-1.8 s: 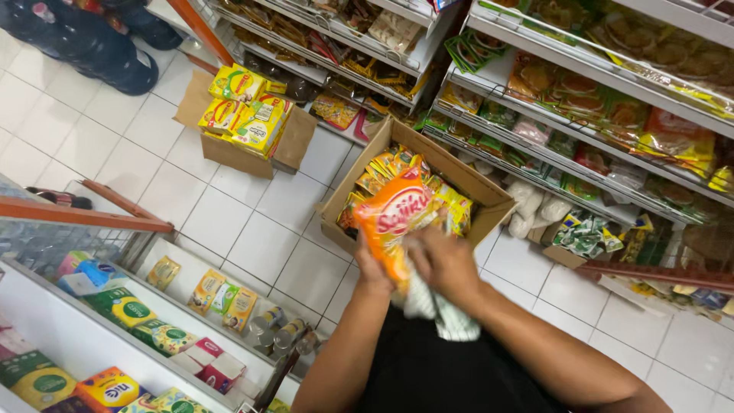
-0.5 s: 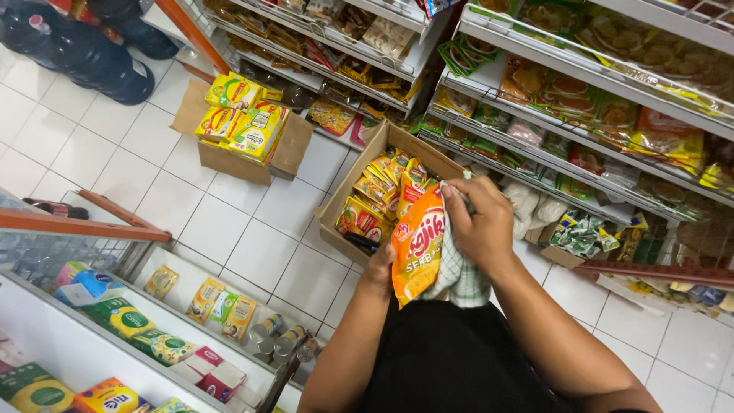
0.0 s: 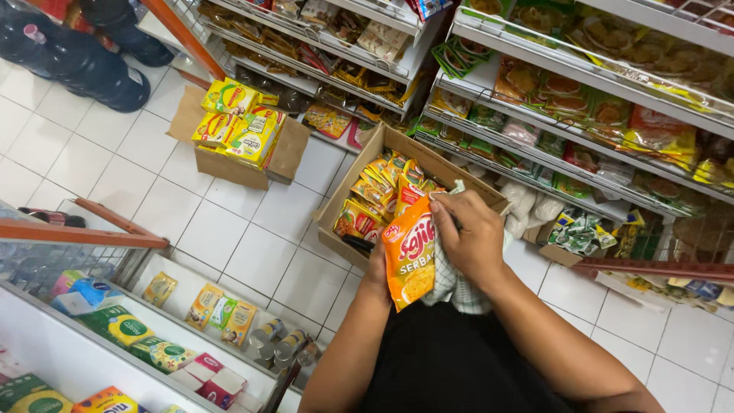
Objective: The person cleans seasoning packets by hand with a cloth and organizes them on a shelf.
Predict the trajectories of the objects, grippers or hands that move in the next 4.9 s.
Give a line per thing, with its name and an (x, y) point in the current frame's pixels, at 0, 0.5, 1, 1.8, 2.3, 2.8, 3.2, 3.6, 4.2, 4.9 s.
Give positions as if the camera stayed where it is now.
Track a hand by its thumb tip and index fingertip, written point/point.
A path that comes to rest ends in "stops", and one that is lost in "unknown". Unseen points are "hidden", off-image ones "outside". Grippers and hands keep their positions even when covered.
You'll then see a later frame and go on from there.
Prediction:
orange Sajiku seasoning packet: (413, 250) (412, 228) (410, 227) (407, 226) (393, 208) (412, 196) (383, 189) (381, 206) (381, 221) (389, 229)
white and green checked cloth: (456, 279) (469, 242) (453, 265) (451, 272) (431, 227) (440, 250) (418, 258) (417, 286) (434, 277) (454, 256)
left hand: (379, 229)/(421, 211) (384, 227)/(417, 212) (385, 231)/(419, 208) (380, 216)/(419, 203) (358, 209)/(407, 179) (374, 201)/(421, 159) (345, 179)/(399, 141) (372, 179)/(408, 158) (358, 191)/(407, 173) (328, 213)/(376, 191)
right hand: (433, 212)/(432, 202) (405, 249)/(395, 226) (407, 244)/(403, 233) (405, 238)/(395, 230) (407, 269)/(396, 240) (425, 252)/(449, 209) (440, 259)/(425, 246) (430, 210)/(433, 191) (436, 228)/(437, 234) (428, 234)/(430, 216)

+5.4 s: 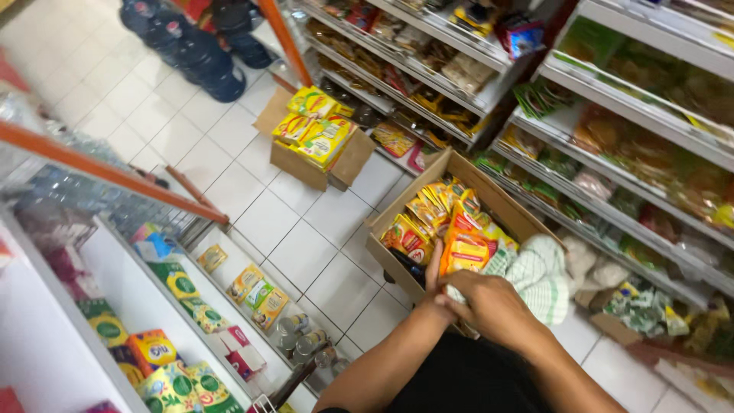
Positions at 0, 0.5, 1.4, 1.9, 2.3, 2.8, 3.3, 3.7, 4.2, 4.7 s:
orange Sajiku seasoning packet: (468, 252) (465, 245) (461, 231) (437, 236) (453, 260) (588, 324) (580, 326) (552, 296) (470, 328) (443, 308)
white and green checked cloth: (530, 279) (489, 266) (478, 273) (455, 271) (480, 301) (544, 342) (578, 298) (569, 250) (527, 258) (497, 267)
left hand: (437, 236)/(472, 227) (423, 253)/(443, 224) (425, 281)/(430, 247) (428, 253)/(454, 236) (436, 248)/(469, 234) (602, 341)/(605, 282) (593, 349)/(592, 278) (551, 309)/(537, 252) (465, 253)/(499, 248) (422, 263)/(445, 261)
right hand: (442, 302)/(444, 288) (420, 293)/(422, 243) (436, 315)/(441, 253) (433, 303)/(429, 251) (472, 279)/(472, 266) (583, 311)/(556, 282) (579, 310)/(567, 277) (534, 281)/(528, 249) (477, 266)/(502, 219) (484, 261)/(502, 240)

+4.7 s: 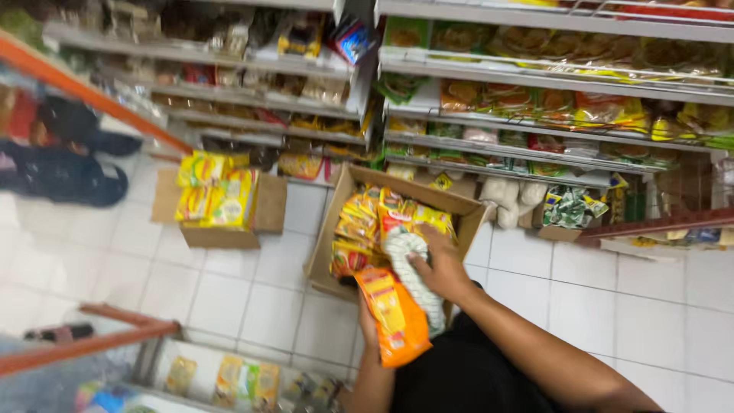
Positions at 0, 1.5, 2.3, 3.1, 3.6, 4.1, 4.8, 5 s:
orange Sajiku seasoning packet: (393, 315) outside outside hidden hidden hidden outside outside
white and green checked cloth: (413, 273) (449, 258) stops
left hand: (357, 281)/(377, 269) outside outside outside outside unknown
right hand: (412, 253)/(420, 224) outside outside outside outside outside outside outside

